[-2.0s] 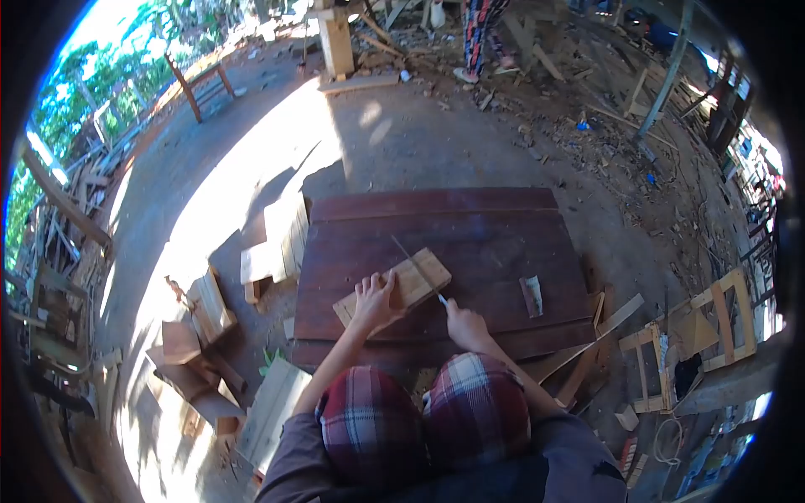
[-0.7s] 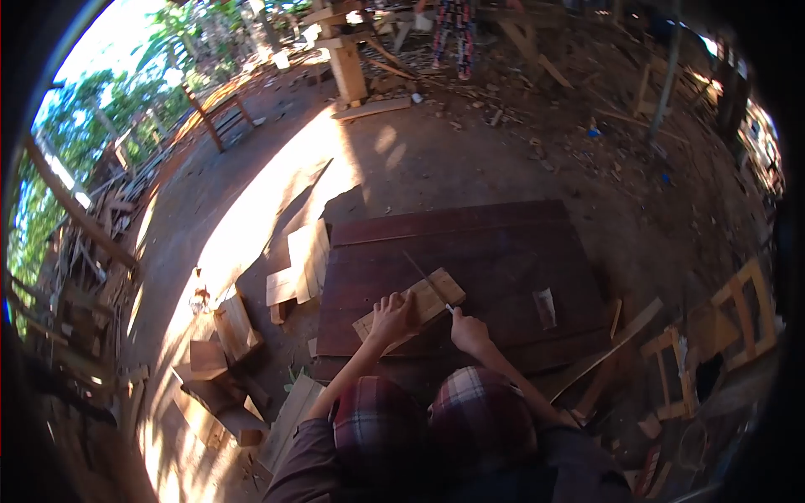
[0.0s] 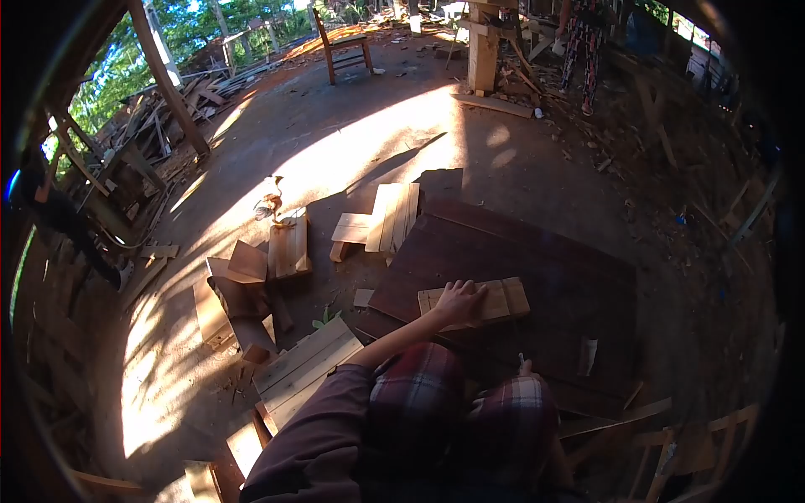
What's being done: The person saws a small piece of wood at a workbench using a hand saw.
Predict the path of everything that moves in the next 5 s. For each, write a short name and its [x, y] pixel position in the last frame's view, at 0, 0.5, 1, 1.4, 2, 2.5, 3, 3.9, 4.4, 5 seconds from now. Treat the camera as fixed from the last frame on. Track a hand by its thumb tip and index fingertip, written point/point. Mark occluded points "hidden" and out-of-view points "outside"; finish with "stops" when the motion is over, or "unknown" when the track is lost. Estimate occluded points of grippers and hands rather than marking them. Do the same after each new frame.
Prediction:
small light wooden plank: [474, 303] [476, 303] [477, 304] [477, 304] [477, 303] [477, 296] [475, 272] stops
hand saw blade with white grip: [514, 327] [510, 308] [503, 282] [513, 324] [522, 345] [523, 330] [515, 293] [505, 252] [504, 252] [506, 259]
left hand: [477, 326]/[486, 286] [479, 323]/[486, 284] [478, 325]/[486, 285] [478, 324]/[486, 285] [479, 322]/[486, 283] [480, 301]/[482, 278] [476, 279]/[480, 255] stops
right hand: [521, 377]/[528, 375] [519, 355]/[522, 352] [513, 331]/[516, 325] [520, 376]/[526, 370] [528, 400]/[537, 399] [530, 385]/[537, 384] [524, 355]/[527, 348] [515, 295]/[519, 291] [515, 301]/[518, 295] [513, 314]/[517, 307]

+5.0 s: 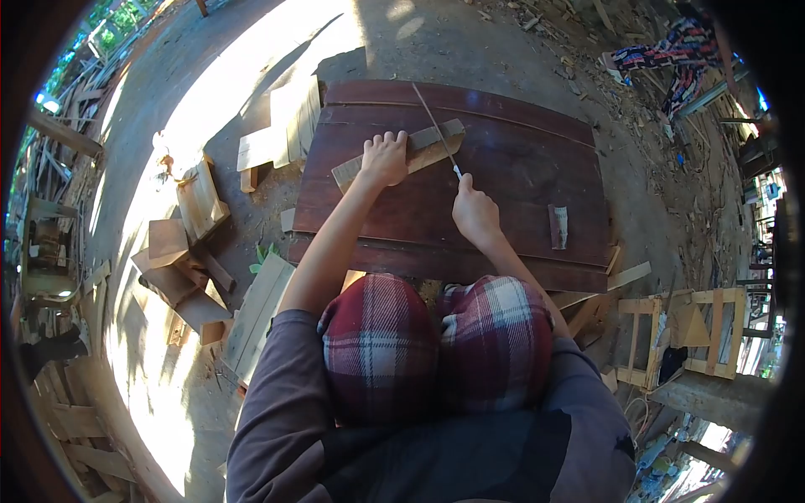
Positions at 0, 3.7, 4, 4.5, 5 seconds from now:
small light wooden plank: [399, 156] [407, 198] [407, 185] [413, 179] [417, 184]
hand saw blade with white grip: [439, 131] hidden hidden [474, 179] [470, 181]
left hand: [410, 162]/[402, 137] [426, 215]/[396, 169] [426, 202]/[396, 162] [419, 191]/[407, 170] [425, 193]/[413, 171]

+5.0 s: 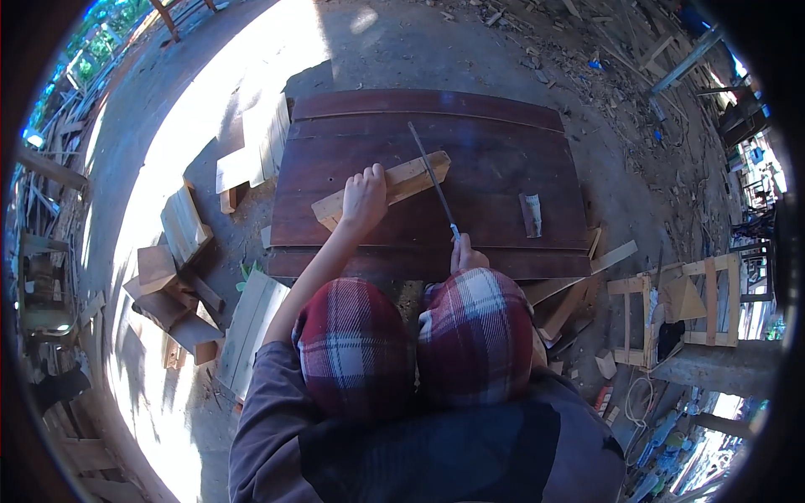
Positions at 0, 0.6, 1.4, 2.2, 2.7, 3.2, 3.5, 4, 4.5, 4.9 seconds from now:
small light wooden plank: [382, 189] [384, 178] stops
hand saw blade with white grip: [434, 180] [448, 190] [451, 182] [468, 193] [435, 155] [415, 132] [414, 133] [445, 177] [418, 137] [457, 189]
left hand: [391, 197]/[377, 177] [397, 186]/[384, 169] [402, 183]/[387, 166] [399, 180]/[387, 164] [401, 181]/[387, 163] [397, 176]/[386, 165] stops
right hand: [450, 247]/[461, 245] [474, 255]/[479, 251] [486, 246]/[489, 239] [509, 248]/[513, 248] [473, 209]/[475, 207] [453, 183]/[455, 178] [452, 184]/[453, 177] [477, 230]/[482, 230] [453, 190]/[456, 187] [481, 247]/[486, 243]

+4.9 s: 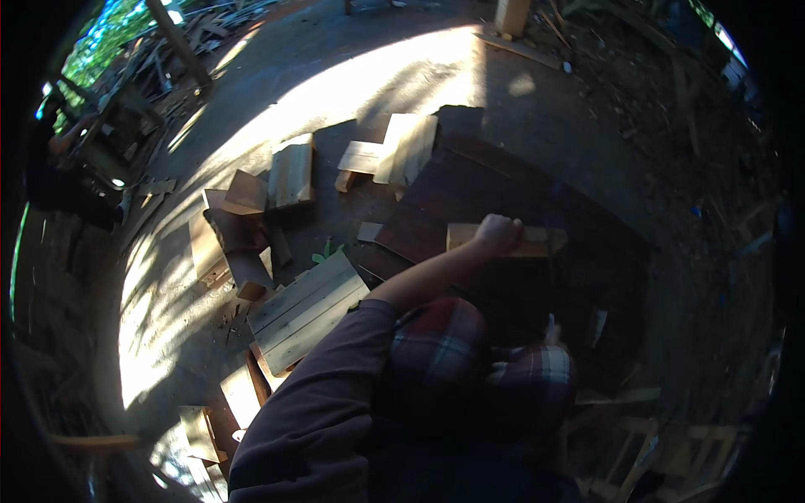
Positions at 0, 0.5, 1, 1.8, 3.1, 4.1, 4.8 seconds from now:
hand saw blade with white grip: [551, 277] [548, 228] [547, 248] hidden [552, 264] [549, 243] [549, 243]
right hand: [547, 333]/[552, 332] [542, 289]/[548, 285] [537, 302]/[543, 302] unknown

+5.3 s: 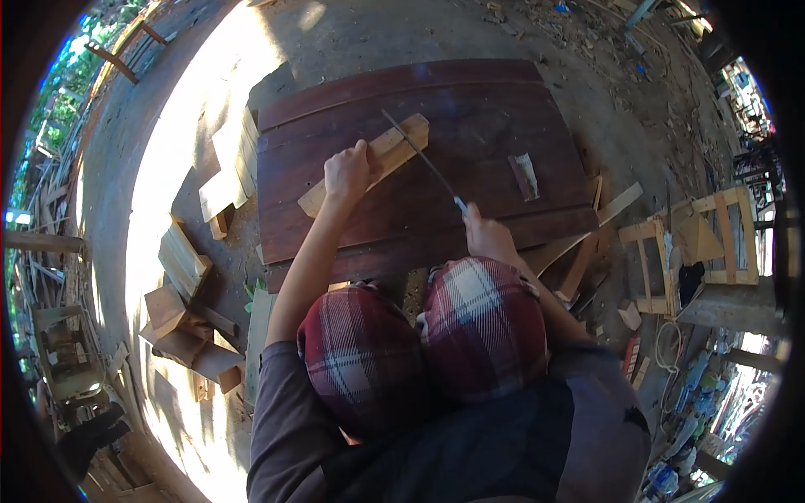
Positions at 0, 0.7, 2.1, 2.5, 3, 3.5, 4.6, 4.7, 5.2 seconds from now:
hand saw blade with white grip: [424, 158] [439, 169] [424, 156] [416, 149] [397, 131] [388, 124] [419, 150] [420, 151] [401, 134]
right hand: [464, 218]/[468, 212] [483, 230]/[488, 228] [468, 214]/[472, 212] [462, 206]/[466, 205] [445, 183]/[448, 178] [439, 169]/[440, 164] [470, 199]/[472, 195] [473, 204]/[474, 198] [453, 184]/[454, 178]

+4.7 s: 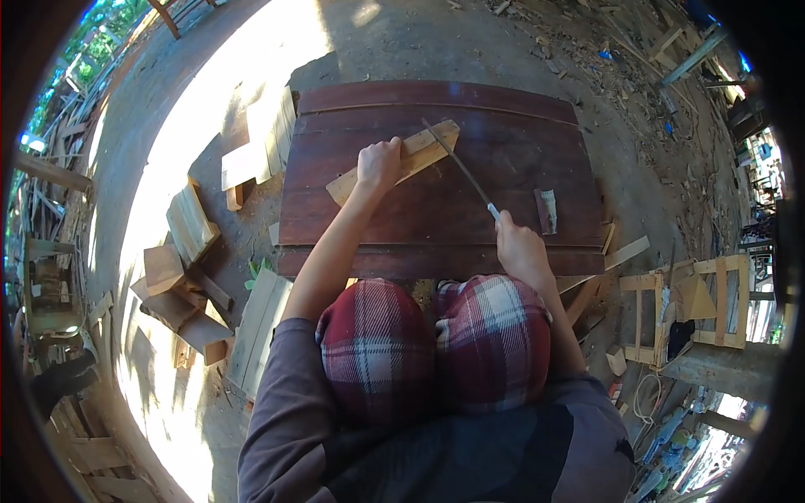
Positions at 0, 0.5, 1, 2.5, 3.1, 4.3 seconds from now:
hand saw blade with white grip: [462, 167] [446, 147] [422, 121] [505, 179] [501, 190] [451, 164]
right hand: [500, 227]/[502, 222] [485, 205]/[486, 200] [460, 169]/[462, 165] [517, 252]/[510, 256] [511, 252]/[509, 255] [477, 223]/[482, 222]

